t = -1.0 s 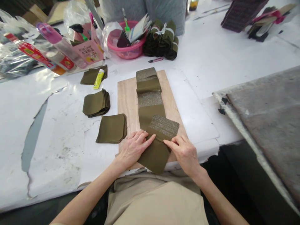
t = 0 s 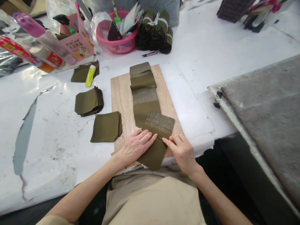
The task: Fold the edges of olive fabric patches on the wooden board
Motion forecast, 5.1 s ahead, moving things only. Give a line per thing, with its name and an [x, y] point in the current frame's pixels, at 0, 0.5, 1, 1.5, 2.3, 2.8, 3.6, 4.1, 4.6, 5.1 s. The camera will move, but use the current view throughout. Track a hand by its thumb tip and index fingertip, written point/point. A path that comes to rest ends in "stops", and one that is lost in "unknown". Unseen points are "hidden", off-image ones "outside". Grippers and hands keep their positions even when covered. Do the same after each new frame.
left hand: [148, 142]/[156, 135] [150, 143]/[160, 136] [152, 145]/[162, 138] [153, 145]/[161, 138] [152, 144]/[157, 140] [152, 144]/[156, 142] [153, 145]/[160, 138] [154, 147]/[161, 138] [154, 146]/[162, 138] [154, 146]/[163, 139]

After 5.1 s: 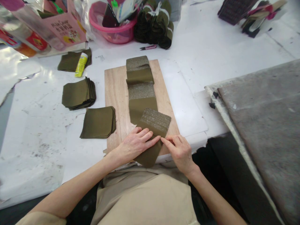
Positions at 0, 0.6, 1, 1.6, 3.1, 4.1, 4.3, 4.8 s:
olive fabric patch: [148, 148] [149, 148] [148, 148] [145, 147] [141, 140] stops
left hand: [149, 143]/[159, 137] [151, 143]/[161, 138] [147, 142]/[154, 136] [135, 137]/[134, 137] [133, 129]/[136, 129] [131, 125]/[135, 128] [131, 125]/[135, 128] [129, 123]/[132, 131]
right hand: [166, 143]/[161, 138] [172, 143]/[166, 139] [170, 145]/[163, 139] [161, 141]/[159, 136] [155, 132]/[157, 133] [157, 125]/[157, 128] [158, 126]/[157, 129] [156, 128]/[156, 129]

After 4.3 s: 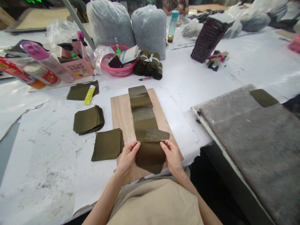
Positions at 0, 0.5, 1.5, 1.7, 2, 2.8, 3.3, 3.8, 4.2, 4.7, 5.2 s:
olive fabric patch: [150, 154] [150, 154] [152, 158] [152, 159] [151, 159] [148, 152] [145, 159] [148, 160] [149, 160] [151, 162] [146, 159]
left hand: [141, 144]/[143, 146] [140, 143]/[140, 149] [156, 150]/[157, 148] [156, 150]/[157, 149] [155, 147]/[155, 149] [139, 140]/[137, 133] [142, 147]/[141, 136] [143, 152]/[145, 147] [144, 155]/[148, 150] [149, 156]/[154, 150] [152, 157]/[158, 153]
right hand: [162, 143]/[161, 145] [161, 144]/[160, 146] [157, 149]/[155, 147] [157, 149]/[155, 150] [157, 150]/[156, 151] [160, 150]/[157, 147] [158, 157]/[158, 159] [160, 157]/[159, 153] [161, 157]/[159, 154] [162, 157]/[160, 155] [162, 157]/[162, 158]

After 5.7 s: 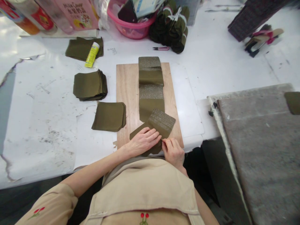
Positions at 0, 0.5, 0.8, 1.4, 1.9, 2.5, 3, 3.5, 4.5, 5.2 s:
left hand: [155, 140]/[160, 137] [155, 141]/[161, 138] [154, 142]/[161, 139] [155, 141]/[161, 139] [155, 142]/[162, 140] [154, 141]/[160, 139] [154, 142]/[159, 139] [156, 142]/[162, 139] [154, 138]/[160, 135] [133, 126]/[132, 129]
right hand: [164, 141]/[163, 141] [165, 142]/[164, 141] [164, 143]/[163, 142] [164, 143]/[163, 142] [169, 146]/[165, 141] [167, 146]/[162, 140] [170, 148]/[164, 143] [166, 143]/[164, 140] [160, 142]/[160, 145] [163, 135]/[163, 134]

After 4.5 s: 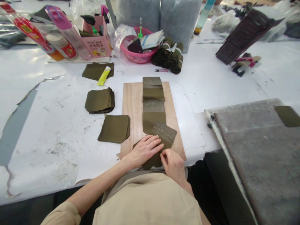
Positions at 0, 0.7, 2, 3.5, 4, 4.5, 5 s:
left hand: [157, 150]/[162, 146] [137, 138]/[136, 141] [101, 121]/[101, 116] [156, 138]/[152, 137] [155, 137]/[153, 135] [154, 137]/[151, 136] [153, 136]/[155, 130]
right hand: [163, 154]/[163, 157] [166, 147]/[166, 146] [161, 145]/[160, 142] [162, 142]/[161, 140] [167, 145]/[168, 147] [169, 147]/[169, 148] [163, 142]/[164, 143]

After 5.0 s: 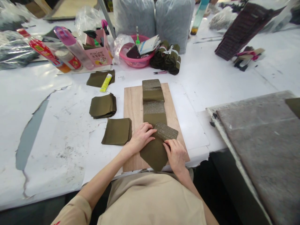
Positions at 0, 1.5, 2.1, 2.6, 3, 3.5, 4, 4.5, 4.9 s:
left hand: [154, 137]/[156, 131] [154, 138]/[157, 137] [155, 139]/[157, 137] [155, 139]/[157, 137] [155, 139]/[158, 137] [154, 138]/[157, 137] stops
right hand: [164, 143]/[165, 144] [167, 144]/[161, 140] [166, 144]/[161, 139] [166, 144]/[161, 139] stops

